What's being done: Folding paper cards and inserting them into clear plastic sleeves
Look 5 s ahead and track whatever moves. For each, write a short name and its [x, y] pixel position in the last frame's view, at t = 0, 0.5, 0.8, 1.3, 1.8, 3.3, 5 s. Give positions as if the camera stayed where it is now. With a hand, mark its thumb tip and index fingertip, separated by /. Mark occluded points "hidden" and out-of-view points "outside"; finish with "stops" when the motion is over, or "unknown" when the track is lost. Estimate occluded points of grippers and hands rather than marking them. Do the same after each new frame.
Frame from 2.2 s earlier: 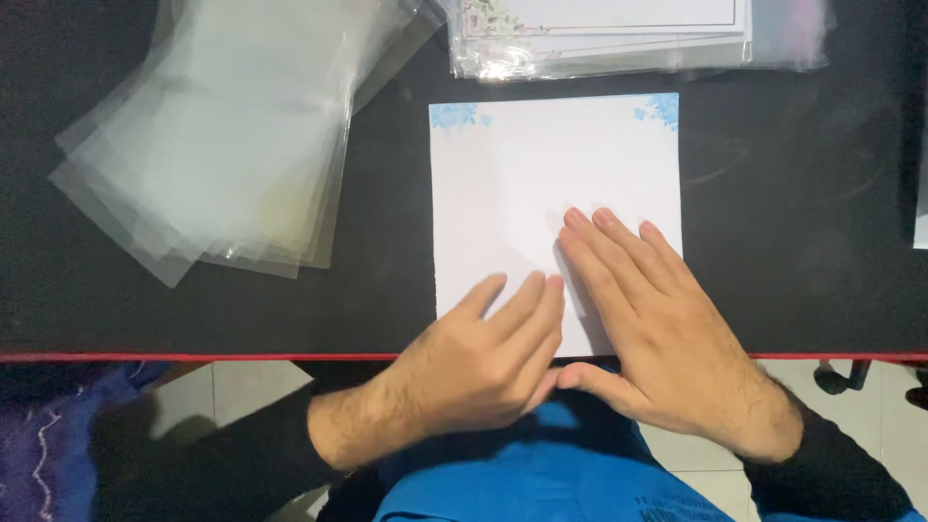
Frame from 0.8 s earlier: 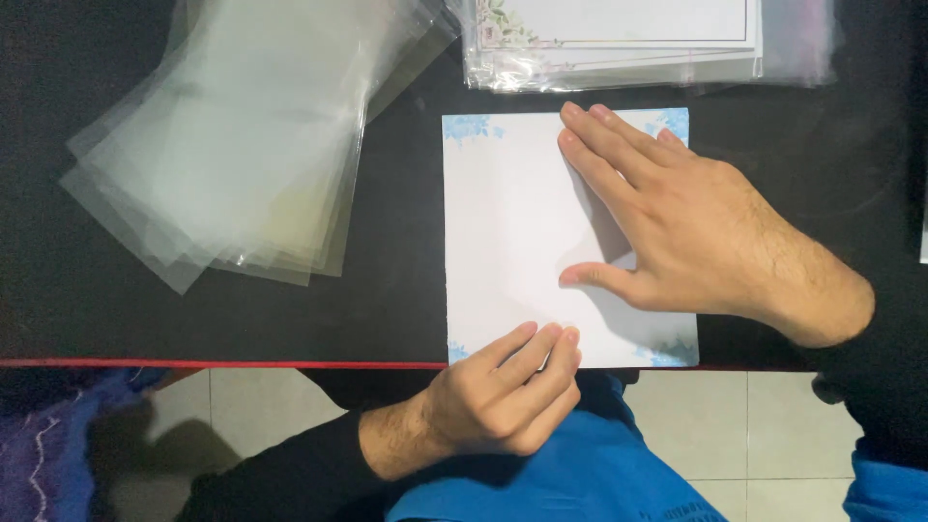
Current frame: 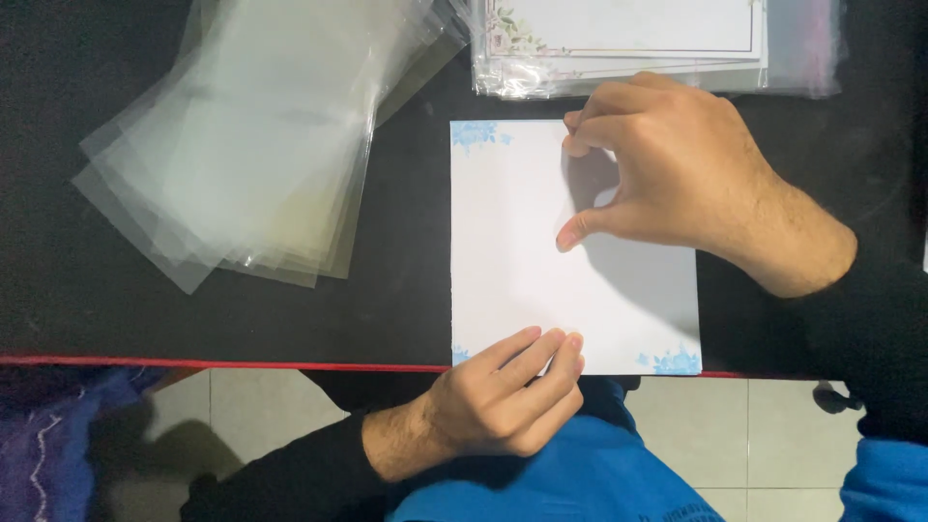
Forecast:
floral folded invitation card: [624, 20] [624, 20] [624, 20] [624, 20] [624, 20] [602, 32] hidden
clear plastic sleeve: [655, 23] [655, 23] [655, 23] [655, 23] [655, 23] [632, 37] hidden
left hand: [585, 354]/[562, 369] [574, 349]/[551, 380] [574, 358]/[556, 378] [575, 347]/[556, 373] [553, 174]/[604, 138] outside unknown
right hand: [563, 251]/[580, 155] [560, 176]/[597, 96] [570, 107]/[619, 82] [538, 259]/[590, 263] [548, 264]/[586, 263] [822, 26]/outside outside

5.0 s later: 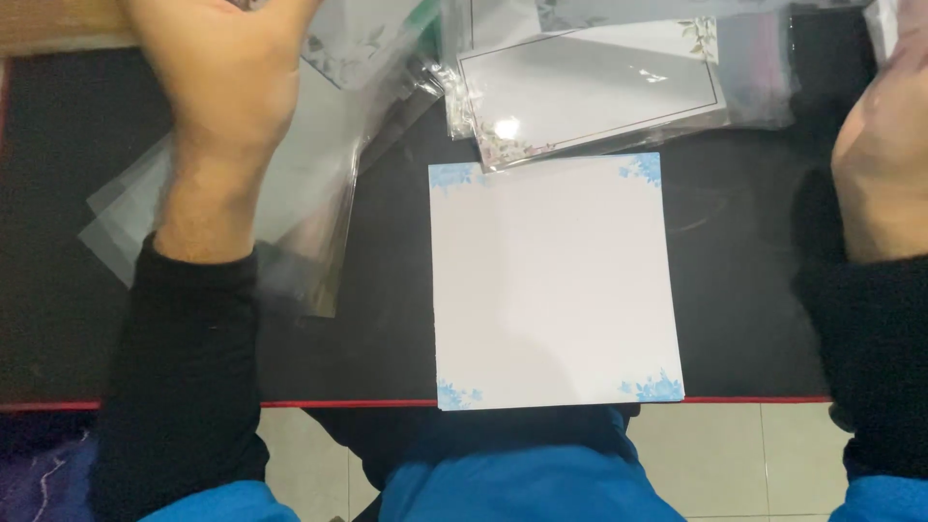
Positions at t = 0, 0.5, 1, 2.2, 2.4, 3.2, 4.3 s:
floral folded invitation card: hidden hidden [494, 139] [464, 273] [458, 270] [445, 232] [476, 236]
clear plastic sleeve: hidden hidden [494, 150] [489, 271] [496, 265] [477, 229] [491, 235]
sleeved floral invitation card: [638, 12] [597, 56] [570, 41] stops
right hand: [886, 0]/outside [734, 59]/[755, 51] unknown

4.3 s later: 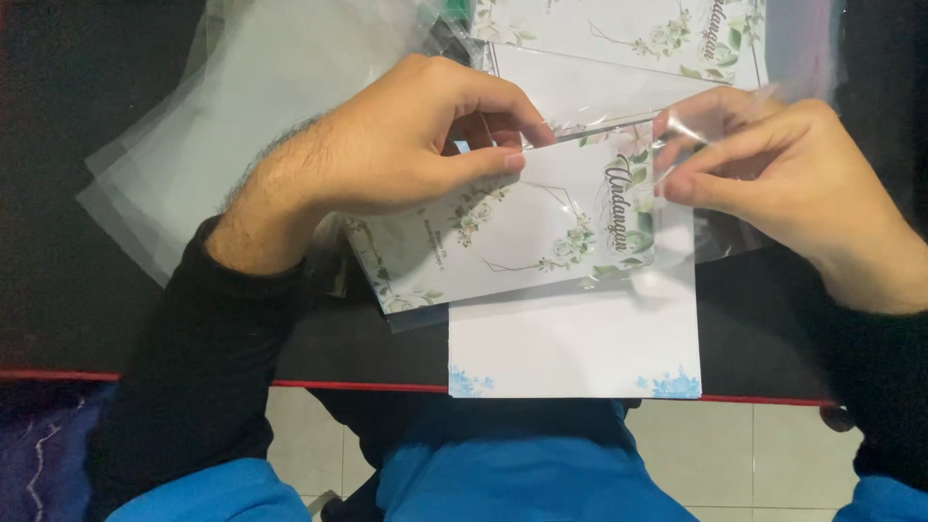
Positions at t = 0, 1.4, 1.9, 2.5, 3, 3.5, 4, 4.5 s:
floral folded invitation card: [505, 220] hidden hidden [650, 265] [621, 269] [640, 269] [587, 275] [581, 283]
clear plastic sleeve: [529, 220] [419, 174] [367, 145] [308, 112] stops
left hand: [525, 160]/[548, 144] [443, 110]/[454, 84] unknown

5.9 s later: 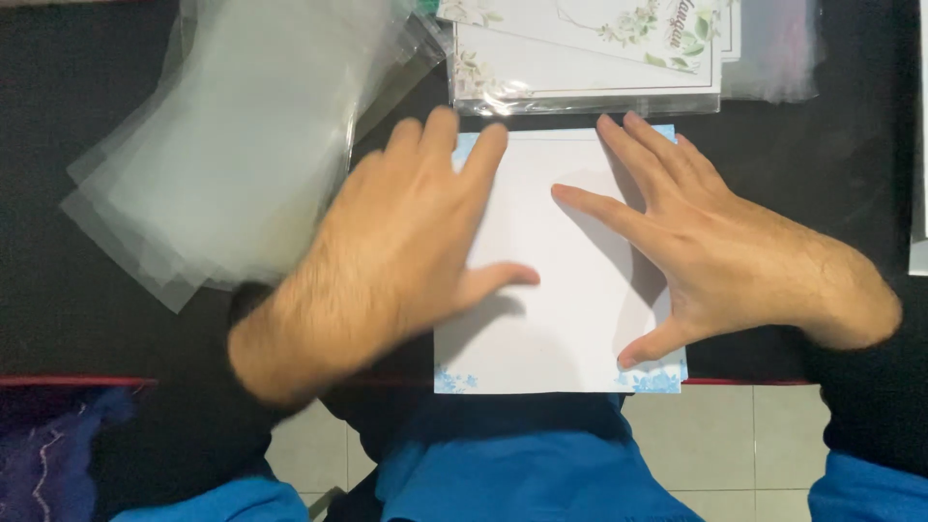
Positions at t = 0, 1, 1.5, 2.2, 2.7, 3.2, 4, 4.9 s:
left hand: [532, 285]/[489, 139] [572, 404]/[600, 316] [568, 393]/[597, 316] [569, 386]/[592, 304] [564, 393]/[590, 305] [562, 396]/[588, 304] [583, 395]/[603, 304] [584, 350]/[547, 221]
right hand: [624, 374]/[559, 187] [599, 261]/[576, 176] [606, 252]/[586, 163] [647, 175]/[645, 126] [625, 158]/[647, 134] [623, 158]/[648, 141] [553, 225]/[559, 166] [547, 319]/[541, 213]

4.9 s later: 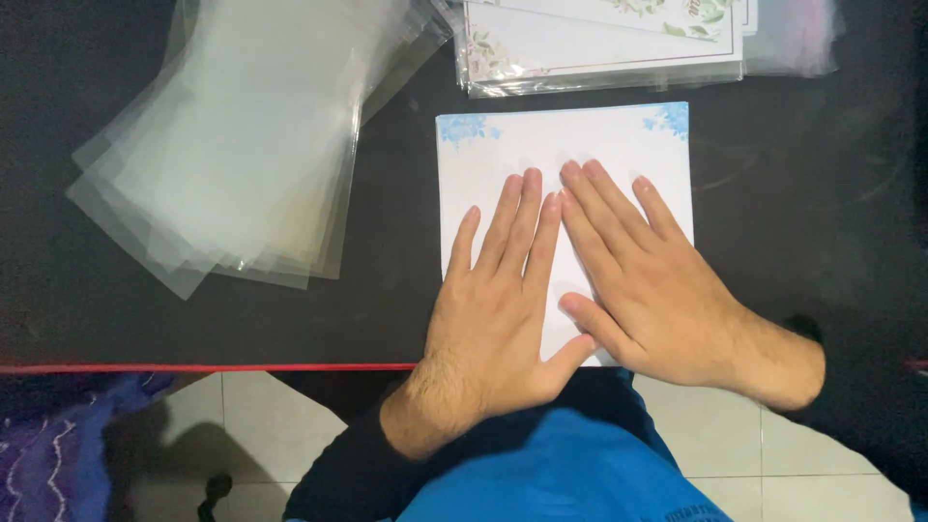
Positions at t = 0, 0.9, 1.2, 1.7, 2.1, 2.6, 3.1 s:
left hand: [597, 330]/[558, 197] [555, 275]/[573, 189] [564, 233]/[563, 151] [576, 206]/[566, 120] [578, 260]/[578, 182] [576, 373]/[575, 295] [563, 355]/[576, 307]
right hand: [559, 297]/[552, 189] [582, 358]/[561, 279] [571, 407]/[565, 323] [572, 384]/[573, 340] [574, 372]/[577, 340] [580, 379]/[574, 338] [576, 392]/[560, 258]

